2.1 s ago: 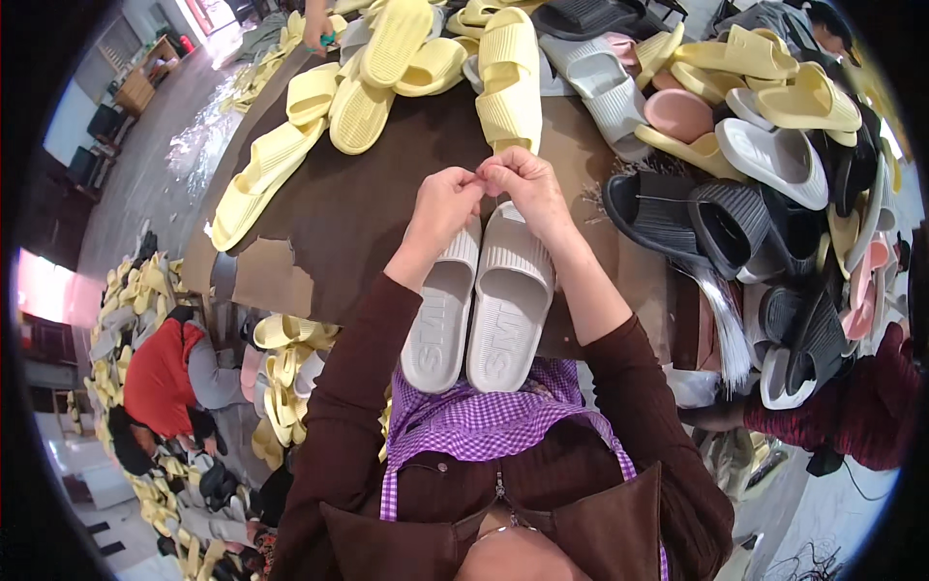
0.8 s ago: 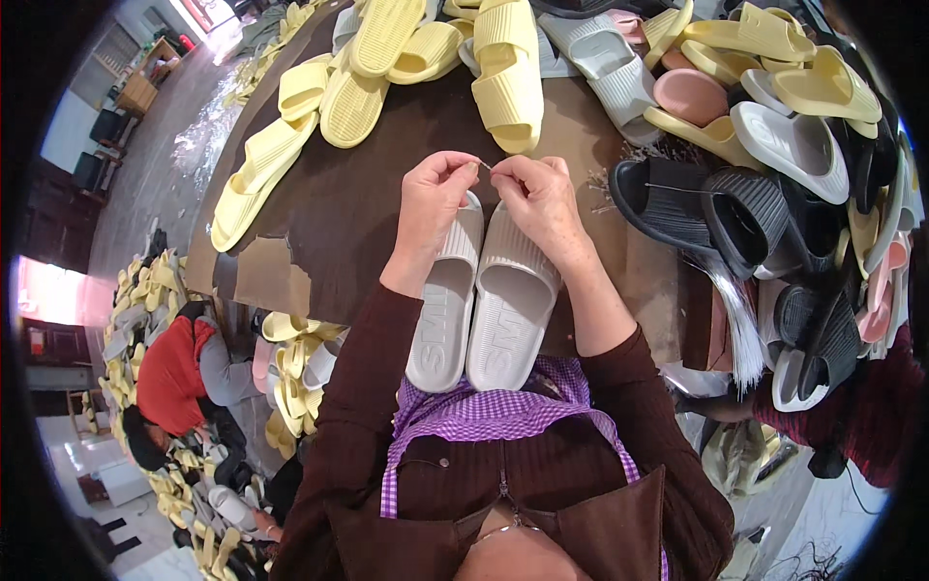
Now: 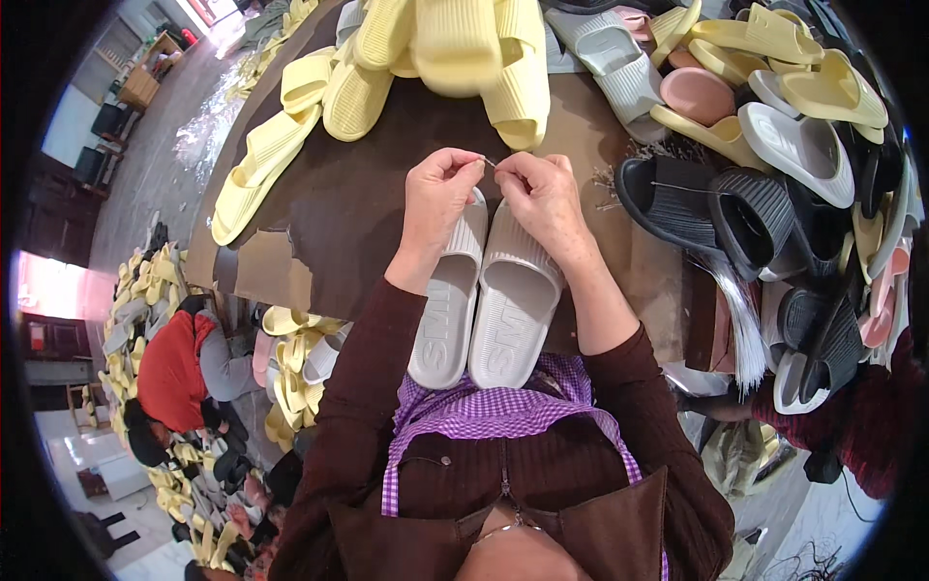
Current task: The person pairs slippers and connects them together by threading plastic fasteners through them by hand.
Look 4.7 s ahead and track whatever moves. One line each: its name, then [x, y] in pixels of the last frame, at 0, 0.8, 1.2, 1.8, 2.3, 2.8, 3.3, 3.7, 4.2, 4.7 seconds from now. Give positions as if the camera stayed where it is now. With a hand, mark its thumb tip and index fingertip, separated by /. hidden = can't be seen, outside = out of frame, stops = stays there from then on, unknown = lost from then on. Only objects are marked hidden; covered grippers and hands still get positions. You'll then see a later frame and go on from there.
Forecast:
light grey slipper: [449, 298] [449, 298] [465, 299] [507, 193] hidden hidden hidden hidden hidden hidden
light grey slipper: [517, 298] [517, 298] [529, 283] [598, 216] hidden hidden hidden hidden hidden hidden
left hand: [480, 164]/[482, 162] [409, 201]/[403, 181] [417, 333]/[412, 312] [495, 284]/[475, 230] [471, 290]/[477, 267] [385, 291]/[386, 274] [398, 289]/[399, 270] [473, 225]/[478, 194] [551, 315]/[563, 291] [534, 323]/[544, 306]
right hand: [505, 178]/[503, 175] [598, 220]/[602, 211] [533, 361]/[539, 337] [550, 302]/[546, 266] unknown

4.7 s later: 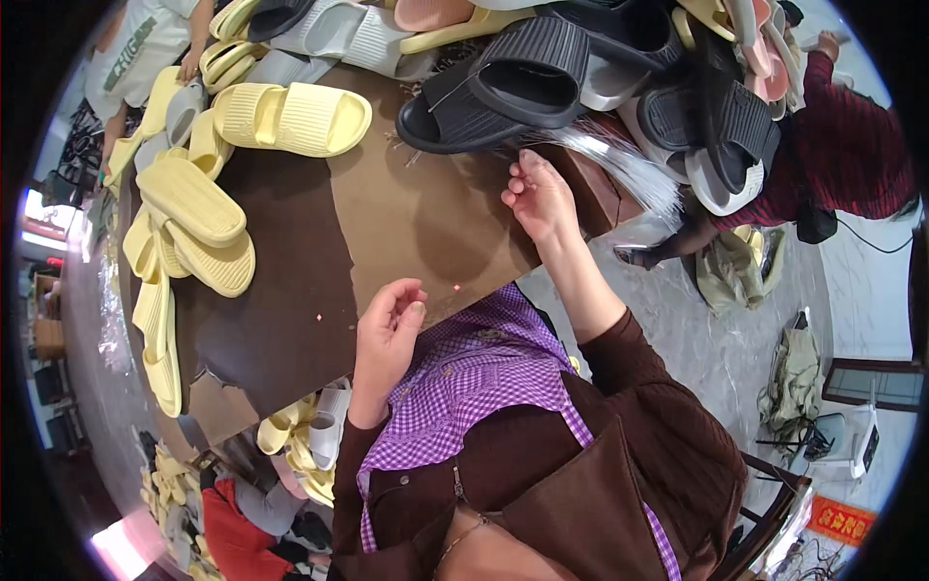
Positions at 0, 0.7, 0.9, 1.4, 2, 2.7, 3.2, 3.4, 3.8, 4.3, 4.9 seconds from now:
yellow ribbed slipper: [318, 121] [318, 121] [318, 121] [318, 121] [318, 121] [366, 192] [414, 224] [407, 229] [409, 253] [397, 271] [397, 271]
yellow ribbed slipper: [248, 115] [248, 115] [248, 115] [248, 115] [248, 115] [280, 218] [306, 255] [258, 276] [334, 300] [325, 303] [325, 303]
thin plastic fastener: hidden [516, 205] [518, 221] hidden hidden [454, 142] [499, 168] [462, 148] [390, 116] [380, 265] [402, 312]
left hand: [415, 305]/[416, 283] [478, 257]/[481, 233] [511, 247]/[513, 226] [338, 288]/[345, 280] [371, 275]/[370, 261] [344, 224]/[339, 212] [266, 285]/[283, 277] [214, 315]/[228, 310] [259, 254]/[265, 249] [384, 277]/[397, 263] [371, 383]/[377, 391]
right hand: [528, 153]/[523, 156] [518, 224]/[517, 226] [533, 217]/[524, 219] [585, 166]/[571, 166] [415, 210]/[402, 230] [409, 198]/[404, 207] [466, 226]/[460, 240] [497, 215]/[487, 224] [422, 166]/[426, 177] [373, 207]/[353, 224] [441, 222]/[433, 233]

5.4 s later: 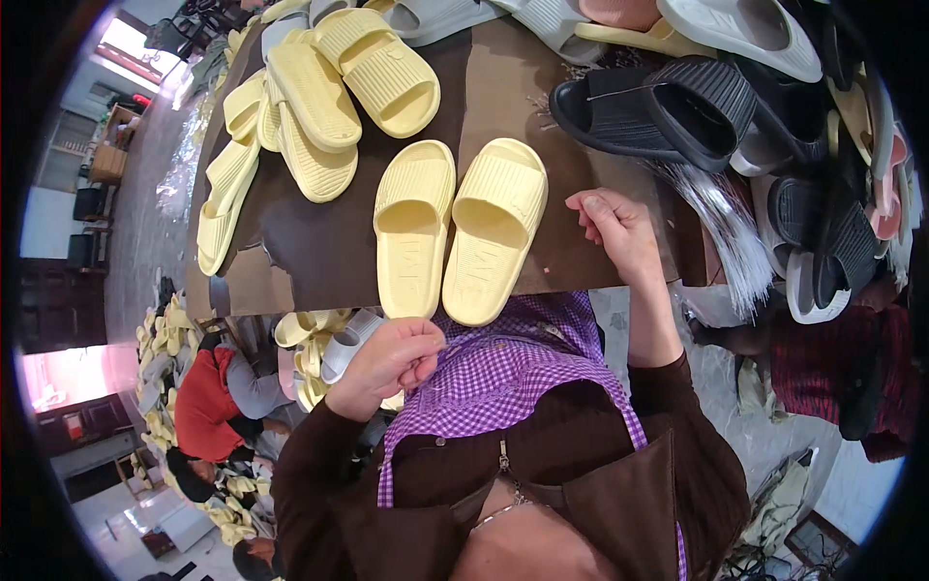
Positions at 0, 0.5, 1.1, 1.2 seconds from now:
thin plastic fastener: [491, 283] [487, 302] [480, 301] [477, 300]
left hand: [440, 340]/[442, 349] [438, 373]/[441, 377] [426, 365]/[429, 371] [419, 364]/[422, 371]

